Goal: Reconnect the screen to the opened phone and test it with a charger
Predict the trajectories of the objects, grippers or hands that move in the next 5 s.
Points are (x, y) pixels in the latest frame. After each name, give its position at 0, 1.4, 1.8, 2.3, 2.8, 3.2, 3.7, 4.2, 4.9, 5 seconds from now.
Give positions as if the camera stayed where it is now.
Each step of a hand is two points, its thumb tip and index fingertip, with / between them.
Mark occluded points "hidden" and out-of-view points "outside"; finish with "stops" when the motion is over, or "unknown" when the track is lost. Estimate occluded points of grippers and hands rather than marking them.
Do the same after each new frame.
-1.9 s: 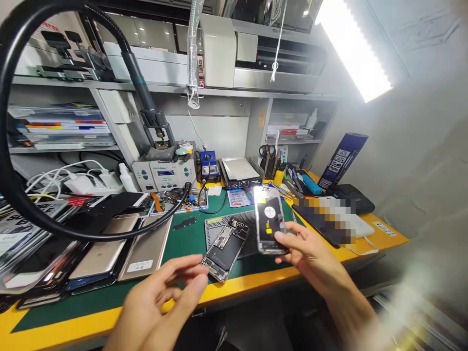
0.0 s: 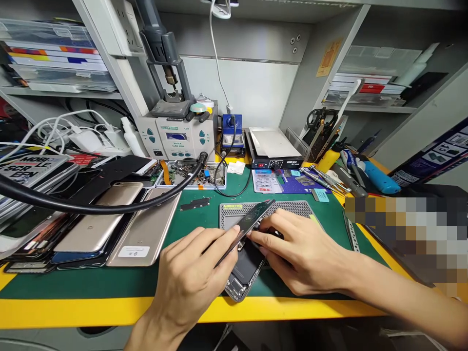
black replacement phone screen: (245, 227) (246, 227) (246, 230) (244, 230) (244, 229) (243, 230) (243, 230) (243, 229) (234, 228) (233, 227)
left hand: (228, 244)/(241, 231) (230, 243)/(243, 228) (230, 245)/(245, 230) (230, 245)/(245, 230) (229, 244)/(242, 232) (229, 245)/(241, 233) (229, 246)/(241, 234) (229, 245)/(242, 234) (235, 238)/(233, 239) (234, 238)/(233, 239)
right hand: (268, 248)/(249, 236) (263, 255)/(247, 238) (264, 253)/(247, 239) (262, 254)/(248, 239) (260, 258)/(246, 244) (259, 261)/(253, 253) (260, 257)/(254, 252) (276, 242)/(264, 231) (265, 208)/(262, 211) (265, 208)/(262, 211)

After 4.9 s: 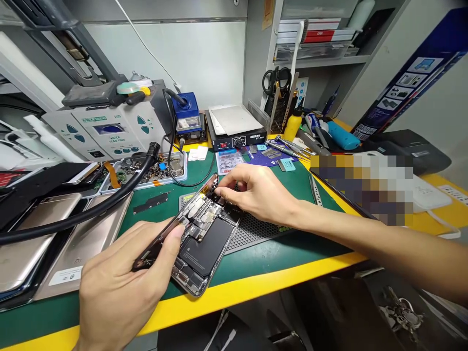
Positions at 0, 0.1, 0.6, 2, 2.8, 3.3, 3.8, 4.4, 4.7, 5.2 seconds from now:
black replacement phone screen: (179, 220) (178, 220) (179, 219) (193, 224) (190, 220) (190, 219) (197, 211) (188, 222) (200, 216) (202, 234)
right hand: (222, 190)/(220, 193) (222, 190)/(221, 194) (218, 186)/(222, 189) (228, 192)/(220, 192) (228, 188)/(216, 193) (227, 189)/(214, 193) (227, 189)/(218, 194) (229, 190)/(216, 194) (232, 192)/(223, 196) (235, 197)/(232, 200)

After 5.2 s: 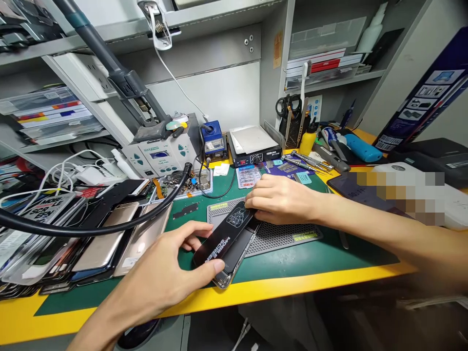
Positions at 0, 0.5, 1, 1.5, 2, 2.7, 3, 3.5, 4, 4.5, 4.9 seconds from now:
black replacement phone screen: (227, 237) (227, 240) (227, 242) (238, 225) (240, 221) (242, 219) stops
opened phone body with exposed battery: (238, 252) (240, 254) (241, 254) (249, 238) (251, 233) stops
left hand: (218, 257)/(211, 232) (223, 260)/(211, 231) (224, 262)/(216, 230) (245, 237)/(228, 202) (245, 236)/(223, 200) (242, 236)/(226, 204) (242, 238)/(226, 205) (242, 237)/(226, 206) (243, 238)/(228, 208) stops

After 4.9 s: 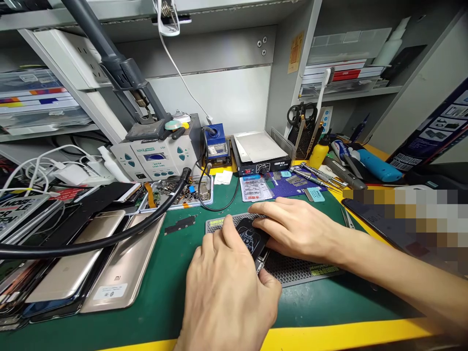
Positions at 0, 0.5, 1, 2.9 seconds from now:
black replacement phone screen: (249, 242) (249, 242) (249, 242) (244, 252)
opened phone body with exposed battery: (261, 258) (261, 259) (261, 258) (258, 268)
left hand: (249, 270)/(232, 231) (249, 270)/(232, 231) (249, 267)/(233, 232) (248, 273)/(228, 222)

